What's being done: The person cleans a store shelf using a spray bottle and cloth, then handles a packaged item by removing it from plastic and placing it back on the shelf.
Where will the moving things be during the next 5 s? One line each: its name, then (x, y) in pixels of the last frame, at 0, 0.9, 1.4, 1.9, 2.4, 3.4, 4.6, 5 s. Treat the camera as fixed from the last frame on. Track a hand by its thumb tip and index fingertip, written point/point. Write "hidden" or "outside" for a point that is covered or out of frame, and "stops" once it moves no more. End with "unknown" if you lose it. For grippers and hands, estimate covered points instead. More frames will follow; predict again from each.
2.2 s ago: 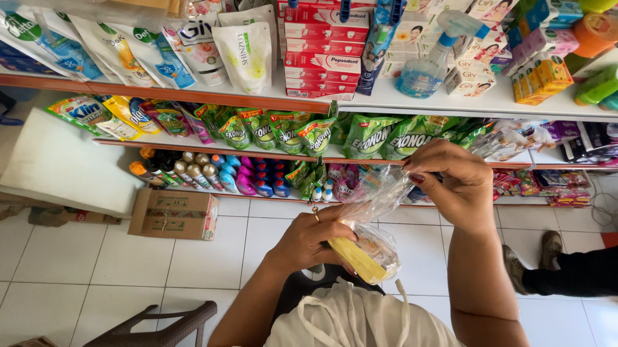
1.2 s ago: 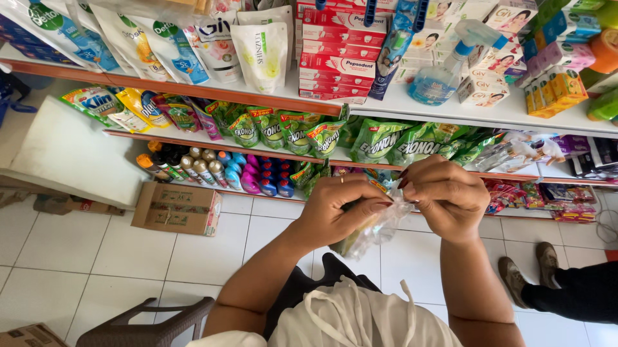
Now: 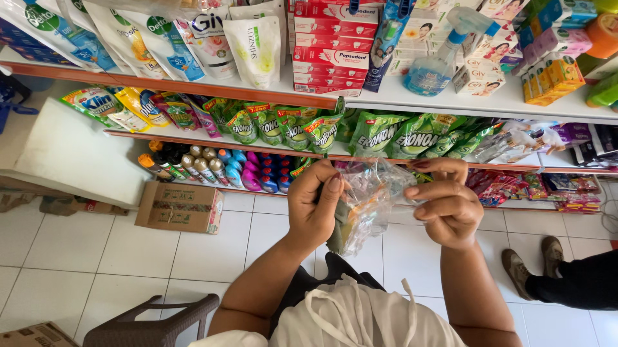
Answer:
clear plastic bag of orange-topped cotton bud packs: (363, 207) (360, 198) (363, 199) (373, 195) (364, 193) (370, 214) (336, 163) (325, 166)
olive green cloth: (337, 231) (346, 224) (325, 211) (324, 205) (333, 248) (318, 247) (337, 231) (339, 235)
left hand: (338, 178)/(342, 187) (345, 178)/(345, 185) (313, 167)/(320, 168) (314, 159)/(319, 164) (369, 233)/(352, 166) (334, 187)/(353, 184) (345, 186)/(337, 171) (338, 185)/(326, 175)
right hand: (415, 214)/(420, 213) (376, 189)/(378, 199) (417, 184)/(404, 191) (426, 182)/(412, 184) (423, 168)/(405, 174) (466, 159)/(463, 177) (377, 183)/(396, 187) (363, 178)/(383, 183)

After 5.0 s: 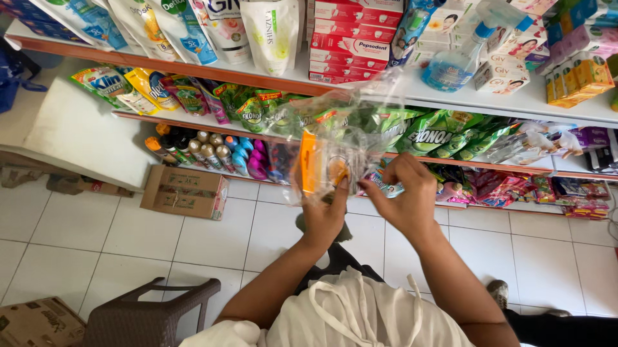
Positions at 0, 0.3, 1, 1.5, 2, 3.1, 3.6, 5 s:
clear plastic bag of orange-topped cotton bud packs: (331, 160) (335, 160) (342, 156) (337, 152) (345, 153) (319, 154) (320, 155) (336, 155)
olive green cloth: (342, 231) (348, 230) (328, 223) (324, 214) (336, 222) (323, 216) stops
left hand: (343, 181)/(331, 170) (349, 187)/(324, 164) (330, 169)/(335, 155) (330, 172)/(332, 160) (345, 183)/(340, 161) (321, 170)/(332, 167) (327, 189)/(333, 173) (328, 175)/(341, 172)
right hand: (370, 175)/(390, 181) (376, 166)/(384, 172) (437, 169)/(439, 176) (480, 161)/(459, 166) (365, 174)/(365, 141) (340, 199)/(330, 162) (345, 196)/(330, 162) (394, 185)/(390, 172)

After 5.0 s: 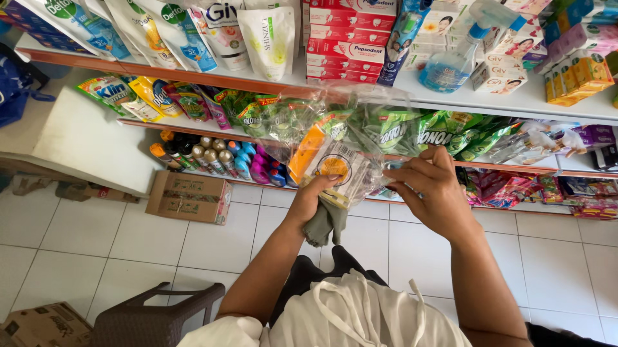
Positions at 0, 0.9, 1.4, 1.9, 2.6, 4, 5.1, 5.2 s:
clear plastic bag of orange-topped cotton bud packs: (335, 158) (340, 163) (338, 167) (339, 166) (317, 158) (332, 164) (348, 171) (347, 172)
olive green cloth: (325, 222) (326, 222) (328, 224) (329, 224) (329, 221) (333, 227) (340, 236) (342, 236)
left hand: (328, 179)/(341, 175) (322, 167)/(338, 161) (322, 168)/(336, 161) (327, 170)/(340, 162) (306, 167)/(317, 155) (316, 172)/(334, 159) (335, 174)/(354, 164) (338, 176)/(358, 165)
right hand: (393, 187)/(387, 174) (420, 169)/(423, 167) (373, 191)/(382, 181) (373, 214)/(389, 211) (404, 202)/(408, 190) (387, 185)/(380, 184) (391, 201)/(369, 189) (398, 206)/(375, 198)

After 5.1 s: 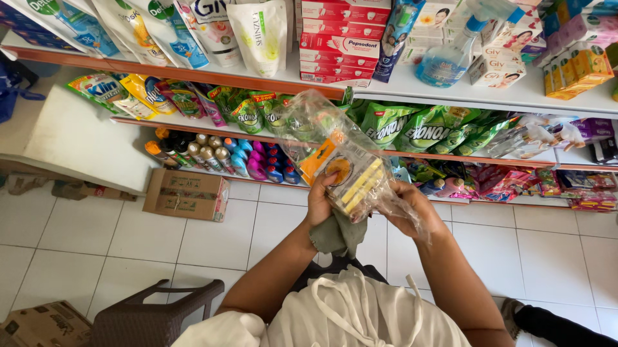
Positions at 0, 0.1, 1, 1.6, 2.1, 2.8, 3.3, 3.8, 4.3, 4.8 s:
clear plastic bag of orange-topped cotton bud packs: (346, 168) (345, 168) (327, 155) (321, 157) (343, 169) (342, 159) (345, 160) (351, 175) (367, 206) (364, 211)
olive green cloth: (338, 233) (339, 234) (327, 217) (330, 215) (339, 233) (334, 230) (331, 218) (326, 219) (327, 230) (320, 225)
left hand: (332, 171)/(352, 160) (335, 173)/(356, 162) (328, 170)/(344, 171) (313, 164)/(343, 162) (337, 173)/(361, 180) (342, 174)/(361, 185) (347, 189)/(353, 177) (347, 195)/(351, 177) (363, 209)/(369, 188) (334, 168)/(365, 171)
right hand: (390, 197)/(367, 186) (397, 202)/(373, 194) (411, 177)/(396, 167) (378, 186)/(366, 181) (376, 188)/(363, 186) (399, 197)/(391, 190) (391, 186)/(385, 160) (436, 169)/(441, 150) (366, 201)/(343, 172) (355, 194)/(340, 179)

